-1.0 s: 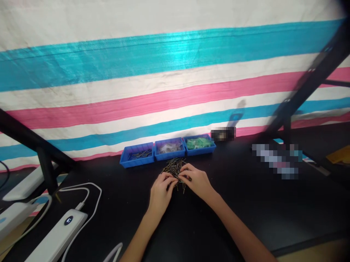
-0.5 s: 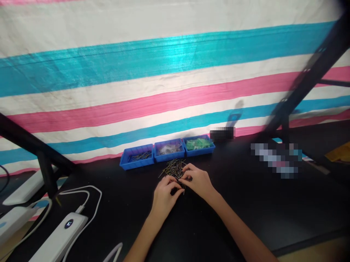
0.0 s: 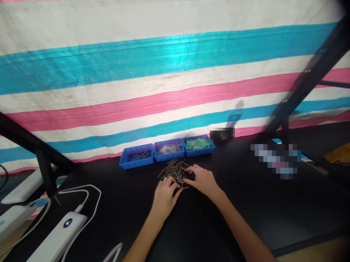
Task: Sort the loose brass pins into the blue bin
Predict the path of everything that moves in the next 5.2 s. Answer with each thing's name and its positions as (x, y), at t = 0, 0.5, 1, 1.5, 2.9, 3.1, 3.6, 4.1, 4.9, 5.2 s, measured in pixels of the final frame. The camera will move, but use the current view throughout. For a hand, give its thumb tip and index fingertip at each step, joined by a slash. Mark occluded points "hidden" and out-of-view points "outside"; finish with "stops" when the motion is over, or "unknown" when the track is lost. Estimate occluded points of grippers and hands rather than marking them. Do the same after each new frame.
thin brass pin: hidden hidden hidden hidden (175, 174) (173, 176) (174, 176) (157, 162) hidden hidden
left hand: (180, 188)/(180, 189) (181, 187)/(180, 189) (175, 181)/(176, 181) (174, 180)/(174, 180) (173, 178)/(173, 178) (171, 177)/(171, 176) (171, 177)/(171, 176) (156, 163)/(154, 162) (168, 174)/(167, 176) (167, 176)/(166, 178)
right hand: (185, 179)/(187, 172) (184, 183)/(185, 177) (183, 179)/(179, 179) (180, 181)/(178, 179) (178, 175)/(177, 175) (177, 178)/(175, 178) (176, 179)/(175, 180) (180, 176)/(179, 177) (181, 179)/(182, 180) (179, 180)/(182, 177)

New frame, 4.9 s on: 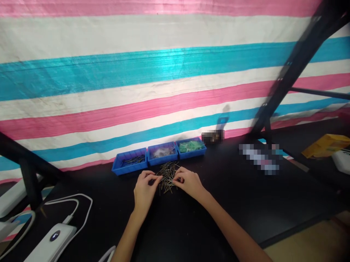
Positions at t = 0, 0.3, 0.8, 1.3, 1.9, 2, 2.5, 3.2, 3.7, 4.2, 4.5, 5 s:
left hand: (161, 177)/(160, 180) (161, 179)/(160, 181) (162, 182)/(161, 178) (168, 184)/(168, 179) (171, 186)/(173, 180) (171, 186)/(174, 180) (169, 187)/(174, 182) (169, 189)/(164, 176) (167, 186)/(170, 179) (168, 183)/(168, 178) stops
right hand: (174, 181)/(175, 183) (172, 182)/(175, 179) (174, 188)/(175, 174) (176, 182)/(174, 177) (176, 180)/(175, 179) (175, 180)/(175, 180) (173, 184)/(172, 175) (172, 190)/(174, 169) (174, 184)/(173, 180) (172, 181)/(173, 182) (172, 180)/(172, 179) (173, 176)/(172, 175)

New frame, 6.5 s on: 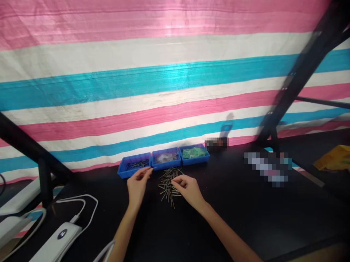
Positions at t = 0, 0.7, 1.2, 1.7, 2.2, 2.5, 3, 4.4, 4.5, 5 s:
left hand: (152, 169)/(150, 167) (164, 183)/(161, 188) (163, 187)/(164, 190) (169, 189)/(171, 191) (170, 189)/(172, 188) (180, 199)/(178, 201) (194, 220)/(196, 209) (171, 188)/(171, 181) (172, 188)/(171, 180) (171, 187)/(171, 185)
right hand: (174, 183)/(172, 183) (172, 217)/(169, 184) (173, 194)/(171, 187) (175, 188)/(173, 187) (175, 185)/(173, 183) (177, 184)/(174, 181) (178, 180)/(176, 175) (176, 181)/(176, 175) (176, 181)/(175, 174) (173, 184)/(173, 175)

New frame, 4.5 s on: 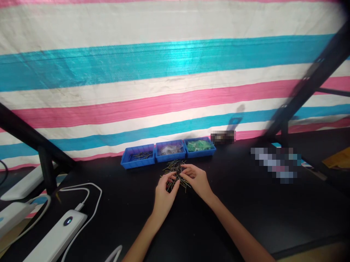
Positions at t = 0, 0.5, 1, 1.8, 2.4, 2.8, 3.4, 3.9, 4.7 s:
thin brass pin: hidden (178, 176) (176, 177) (165, 165) hidden hidden hidden hidden hidden
left hand: (177, 181)/(176, 173) (177, 180)/(177, 178) (175, 179)/(175, 177) (163, 170)/(163, 168) (161, 162)/(160, 161) (172, 180)/(173, 179) (172, 180)/(169, 182) (175, 187)/(168, 171) (183, 191)/(174, 172)
right hand: (182, 174)/(181, 167) (179, 177)/(178, 168) (176, 182)/(173, 182) (183, 171)/(181, 171) (185, 173)/(187, 176) (190, 171)/(190, 174) (186, 185)/(190, 168) (200, 205)/(192, 172) (193, 188)/(190, 176)

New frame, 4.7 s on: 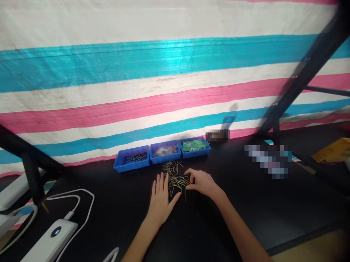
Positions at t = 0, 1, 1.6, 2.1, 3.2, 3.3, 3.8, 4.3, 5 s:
thin brass pin: hidden hidden hidden hidden (171, 178) (170, 178) (173, 181) (173, 180) (150, 166)
left hand: (178, 193)/(169, 174) (180, 195)/(180, 181) (176, 191)/(178, 178) (174, 185)/(175, 180) (169, 182)/(169, 179) (169, 182)/(169, 178) (174, 185)/(174, 183) (173, 184)/(172, 182) (151, 171)/(148, 167)
right hand: (188, 189)/(186, 177) (184, 185)/(179, 175) (184, 182)/(180, 171) (175, 180)/(174, 172) (173, 182)/(171, 181) (174, 181)/(172, 180) (174, 179)/(174, 181) (175, 179)/(174, 179) (173, 184)/(173, 184)

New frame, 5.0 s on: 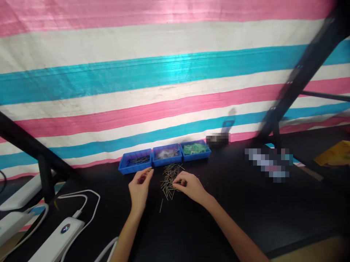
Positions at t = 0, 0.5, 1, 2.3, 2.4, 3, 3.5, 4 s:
left hand: (153, 172)/(150, 169) (149, 163)/(144, 156) (159, 180)/(160, 182) (153, 182)/(151, 184) (156, 182)/(155, 184) (167, 185)/(168, 184) (165, 184)/(165, 182) (165, 188)/(167, 184)
right hand: (174, 186)/(175, 186) (176, 183)/(176, 184) (171, 198)/(172, 192) (163, 215)/(157, 209) (163, 217)/(158, 213) (168, 201)/(165, 195) (169, 198)/(165, 196) (171, 191)/(167, 191)

